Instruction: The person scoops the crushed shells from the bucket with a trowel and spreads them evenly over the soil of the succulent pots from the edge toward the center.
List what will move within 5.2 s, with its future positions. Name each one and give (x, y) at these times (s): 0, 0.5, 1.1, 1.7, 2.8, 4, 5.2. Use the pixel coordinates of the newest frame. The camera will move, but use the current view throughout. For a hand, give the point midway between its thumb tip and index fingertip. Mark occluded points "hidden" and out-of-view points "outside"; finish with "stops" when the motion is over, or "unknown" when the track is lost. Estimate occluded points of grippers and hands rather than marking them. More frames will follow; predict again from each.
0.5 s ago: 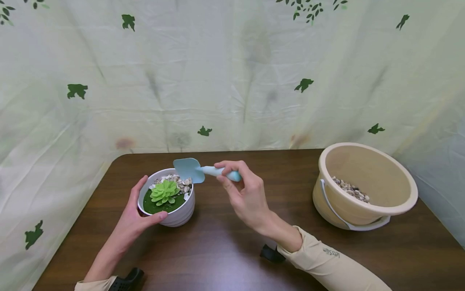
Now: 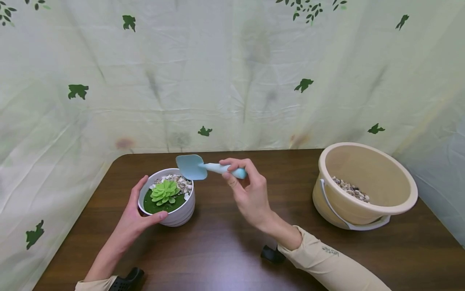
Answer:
light blue trowel: (204, 167) (222, 165) (241, 170) (255, 181) (282, 183) (330, 170) (380, 163)
left hand: (150, 193) (149, 194) (147, 210) (153, 234) (209, 227) (258, 197) (316, 172)
right hand: (219, 174) (242, 162) (265, 164) (280, 173) (313, 172) (373, 158) (412, 142)

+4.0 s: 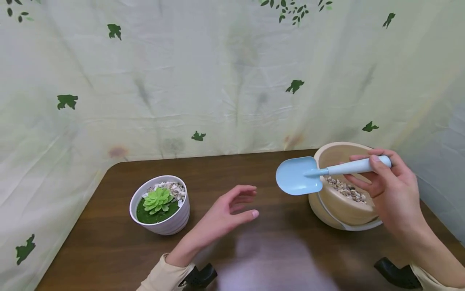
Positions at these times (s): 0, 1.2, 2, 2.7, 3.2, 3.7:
light blue trowel: (322, 171) (372, 162) (354, 166) (346, 164) (344, 169) (345, 179)
left hand: (251, 201) (309, 174) (322, 172) stops
right hand: (363, 157) (402, 140) (354, 150) (357, 145) (351, 151) (351, 156)

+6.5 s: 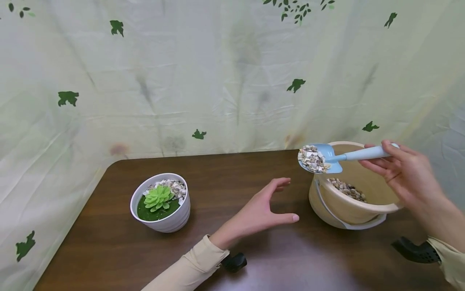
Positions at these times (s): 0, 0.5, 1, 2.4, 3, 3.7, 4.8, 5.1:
light blue trowel: (340, 158) (318, 157) (302, 158) (257, 173) (239, 181) (215, 182) (211, 179) (211, 179)
left hand: (288, 197) (262, 209) (230, 217) (151, 246) (128, 228) (137, 199) (146, 199) (145, 199)
right hand: (375, 144) (353, 143) (334, 142) (286, 154) (265, 161) (240, 163) (234, 162) (232, 161)

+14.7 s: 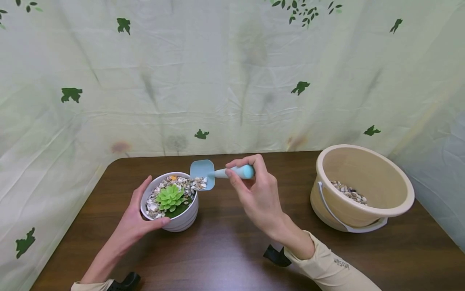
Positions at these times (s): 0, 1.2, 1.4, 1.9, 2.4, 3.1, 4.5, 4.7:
light blue trowel: (215, 174) (210, 174) (210, 173) (210, 173) (209, 174) (228, 164) (314, 159) (329, 156)
left hand: (154, 197) (154, 197) (153, 196) (154, 196) (153, 197) (146, 203) (210, 237) (229, 231)
right hand: (226, 171) (219, 177) (219, 178) (218, 179) (216, 183) (246, 166) (352, 145) (374, 143)

